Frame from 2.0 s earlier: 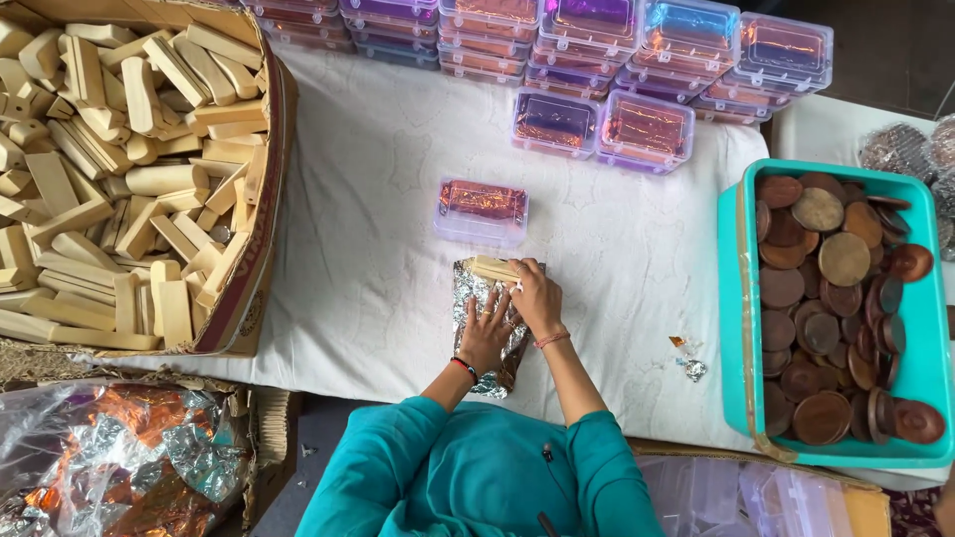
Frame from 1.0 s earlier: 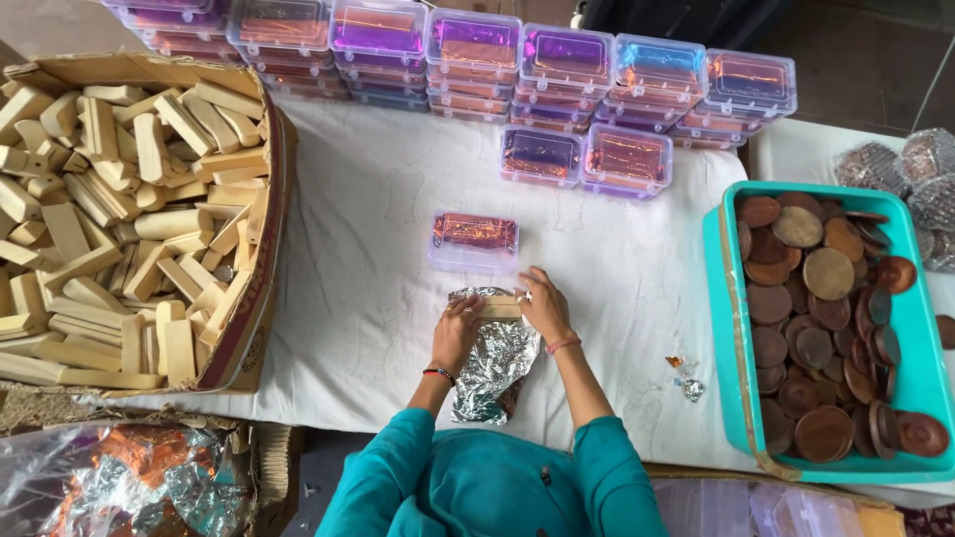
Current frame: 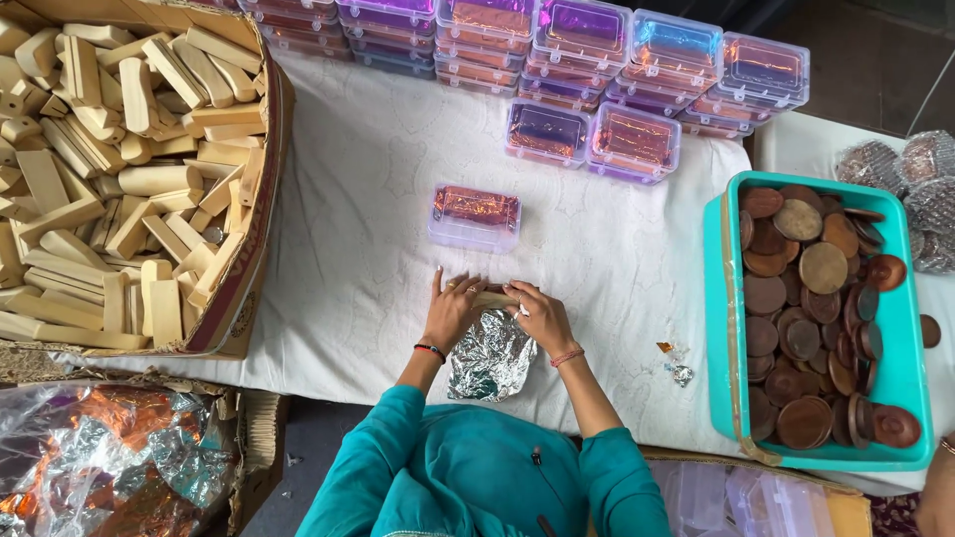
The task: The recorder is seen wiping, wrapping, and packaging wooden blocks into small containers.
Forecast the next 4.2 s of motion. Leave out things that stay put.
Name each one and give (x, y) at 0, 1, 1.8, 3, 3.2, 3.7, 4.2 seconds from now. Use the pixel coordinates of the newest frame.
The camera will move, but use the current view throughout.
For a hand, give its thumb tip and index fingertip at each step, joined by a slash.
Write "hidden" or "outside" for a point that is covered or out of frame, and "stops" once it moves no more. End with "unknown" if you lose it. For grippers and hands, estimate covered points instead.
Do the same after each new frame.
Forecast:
silver and brown foil wrapper: (491, 349) (480, 345) (480, 335) (482, 340) (482, 337) (486, 341) (490, 319)
left hand: (481, 310)/(484, 275) (472, 308)/(486, 284) (440, 336)/(438, 297) (434, 310)/(456, 287) (446, 323)/(458, 292) (464, 307)/(487, 300) (470, 303)/(492, 279)

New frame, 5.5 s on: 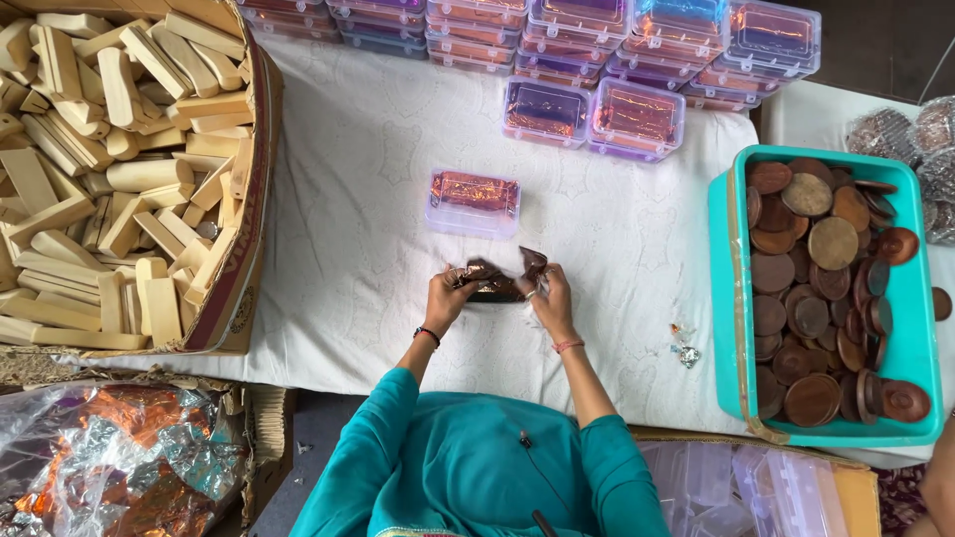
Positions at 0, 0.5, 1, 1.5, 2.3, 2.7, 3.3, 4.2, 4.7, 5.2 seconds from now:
silver and brown foil wrapper: (492, 282) (501, 291) (492, 296) (494, 293) (491, 292) (493, 282) (486, 279) (455, 274) (461, 278) (487, 282)
small white wiping cloth: hidden hidden (517, 332) (515, 329) (511, 333) (512, 332) (519, 324) (538, 312) (528, 319) (515, 341)
left hand: (477, 281)/(481, 279) (471, 284)/(474, 287) (459, 277)/(462, 271) (468, 294)/(470, 282) (467, 282)/(465, 277) (470, 285)/(470, 278) (463, 275)/(465, 274) (431, 272)/(436, 281) (435, 273)/(438, 282) (458, 273)/(457, 280)
right hand: (527, 274)/(535, 275) (512, 289)/(518, 257) (521, 302)/(523, 287) (522, 303)/(528, 288) (514, 303)/(504, 295) (511, 281)/(510, 297) (530, 276)/(524, 285) (532, 285)/(531, 278) (523, 290)/(520, 279) (500, 295)/(499, 289)

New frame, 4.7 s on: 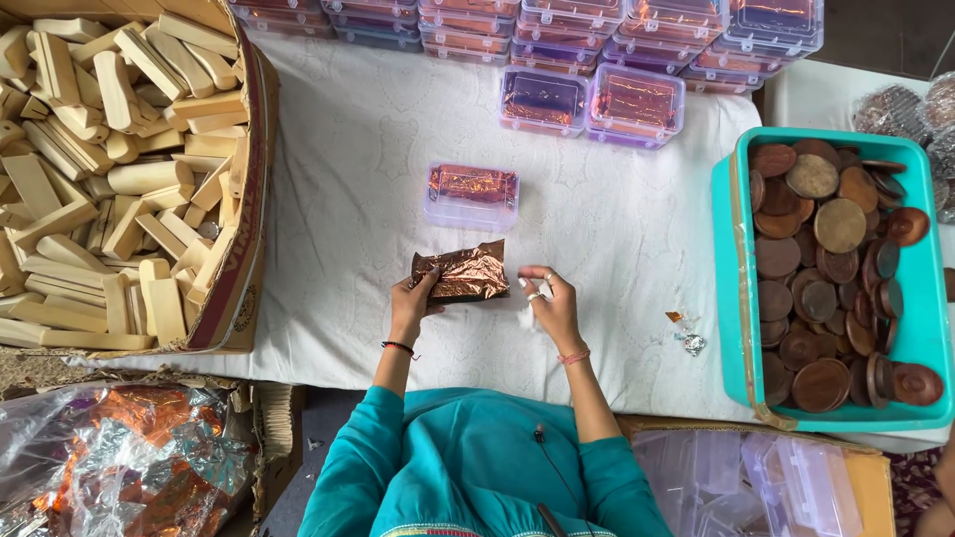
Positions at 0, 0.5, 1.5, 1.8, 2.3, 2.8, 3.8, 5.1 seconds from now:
silver and brown foil wrapper: (463, 274) (488, 277) (500, 278) (501, 275) (489, 268) (473, 281) (459, 290) (475, 310)
small white wiping cloth: (530, 313) (518, 336) (532, 326) (523, 329) (518, 324) (507, 335) (495, 335) (510, 338)
left hand: (437, 270)/(441, 278) (459, 269)/(459, 276) (404, 259)/(407, 262) (449, 273)/(450, 265) (445, 273)/(456, 269) (461, 279)/(456, 275) (436, 268)/(436, 263) (445, 262)/(448, 254)
right hand: (524, 285)/(521, 273) (501, 290)/(501, 284) (517, 287)/(513, 289) (518, 283)/(515, 280) (509, 282)/(506, 275) (495, 285)/(490, 283) (486, 291)/(481, 293) (483, 319)/(479, 307)

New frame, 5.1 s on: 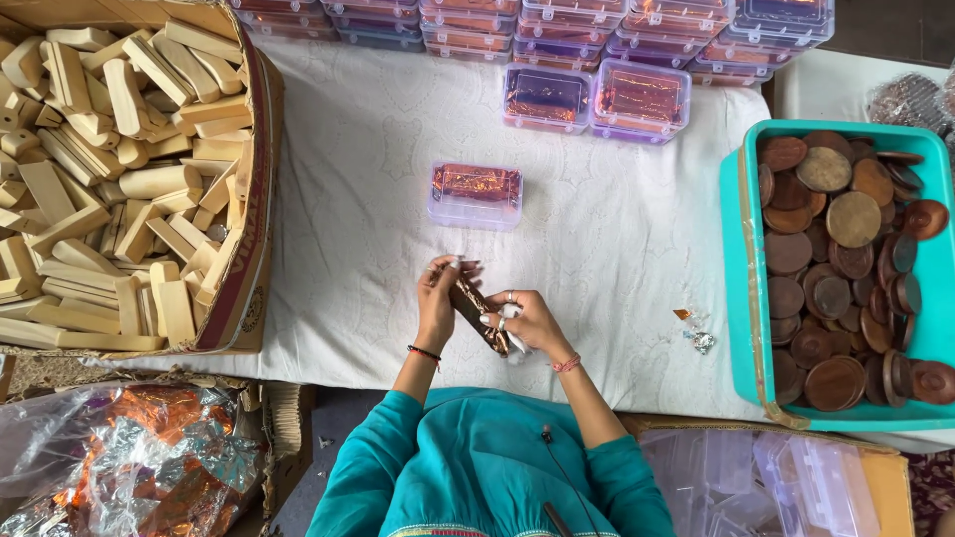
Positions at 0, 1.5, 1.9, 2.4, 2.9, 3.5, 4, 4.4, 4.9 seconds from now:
silver and brown foil wrapper: (479, 312) (519, 249) (485, 235) (483, 225) (490, 235) stops
clear container with copper and dark packets: (476, 195) (493, 197) (492, 212) (491, 213) (490, 218) stops
small white wiping cloth: (515, 340) (553, 274) hidden hidden hidden hidden hidden hidden hidden
left hand: (450, 264)/(453, 256) (466, 198)/(470, 186) (469, 195)/(477, 189) (470, 206)/(474, 190) (471, 251)/(476, 231) (457, 271)/(475, 239) (457, 275)/(475, 242) (457, 278)/(475, 244) (459, 287)/(463, 251)
right hand: (487, 321)/(485, 309) (532, 274)/(540, 256) (513, 241)/(503, 232) (501, 236)/(491, 224) (498, 274)/(494, 249) (515, 259)/(509, 242) (513, 254)/(510, 249) stops

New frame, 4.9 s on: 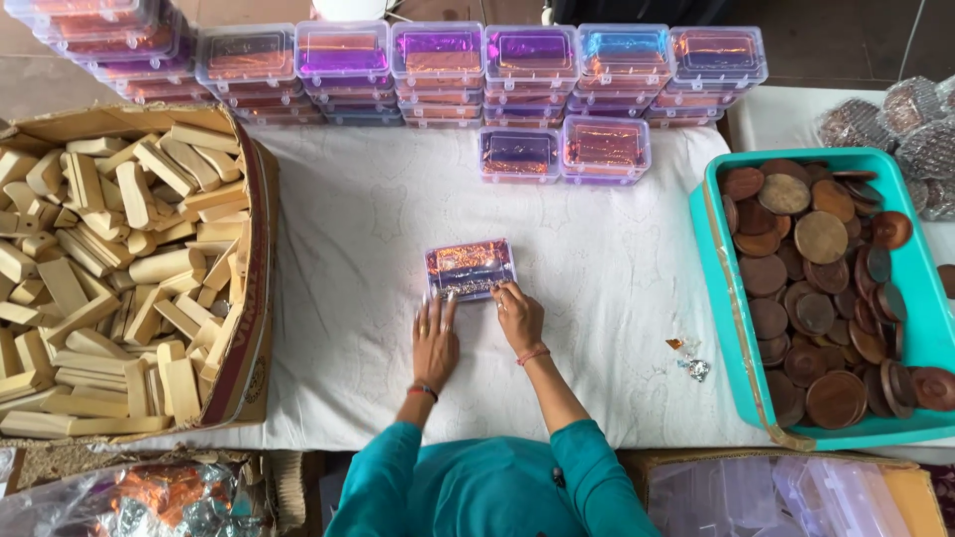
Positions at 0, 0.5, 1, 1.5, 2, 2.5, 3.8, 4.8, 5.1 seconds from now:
clear container with copper and dark packets: (470, 270) (520, 217) (622, 41) stops
clear container with copper packets: (604, 145) (604, 145) (604, 145) (604, 145) (604, 145) (604, 145) outside outside outside
left hand: (449, 332)/(450, 297) (452, 345)/(434, 317) (452, 349)/(432, 321) (451, 354)/(430, 327) (451, 354)/(430, 327) (452, 348)/(433, 322) (444, 353)/(424, 328) stops
right hand: (498, 297)/(494, 292) (553, 255)/(545, 244) (652, 77)/(656, 60) (651, 79)/(652, 65) (594, 228)/(617, 212) (583, 203)/(623, 166) (736, 73)/(740, 76) (596, 178)/(615, 138) (579, 198)/(580, 175)

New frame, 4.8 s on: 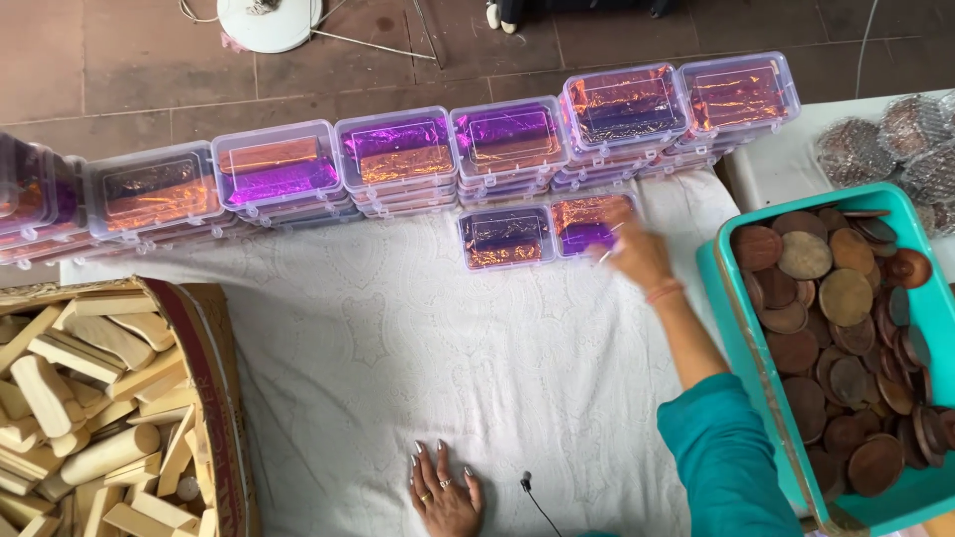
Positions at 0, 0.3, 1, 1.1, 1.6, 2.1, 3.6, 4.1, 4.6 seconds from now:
clear container with orange and purple packets: (588, 225) (596, 227) (758, 155) (774, 107) (754, 82) (750, 79) (691, 85) stops
clear container with navy and orange packets: (506, 239) (506, 239) (506, 239) (506, 239) (506, 239) (506, 239) (768, 109) (779, 70) (780, 67)
right hand: (600, 243)/(618, 196) (582, 263)/(581, 238) (738, 190)/(740, 190) (753, 144)/(757, 149) (744, 118)/(743, 119) (743, 114)/(743, 118) (759, 151)/(757, 147) (786, 114)/(787, 97) (787, 110)/(784, 97)

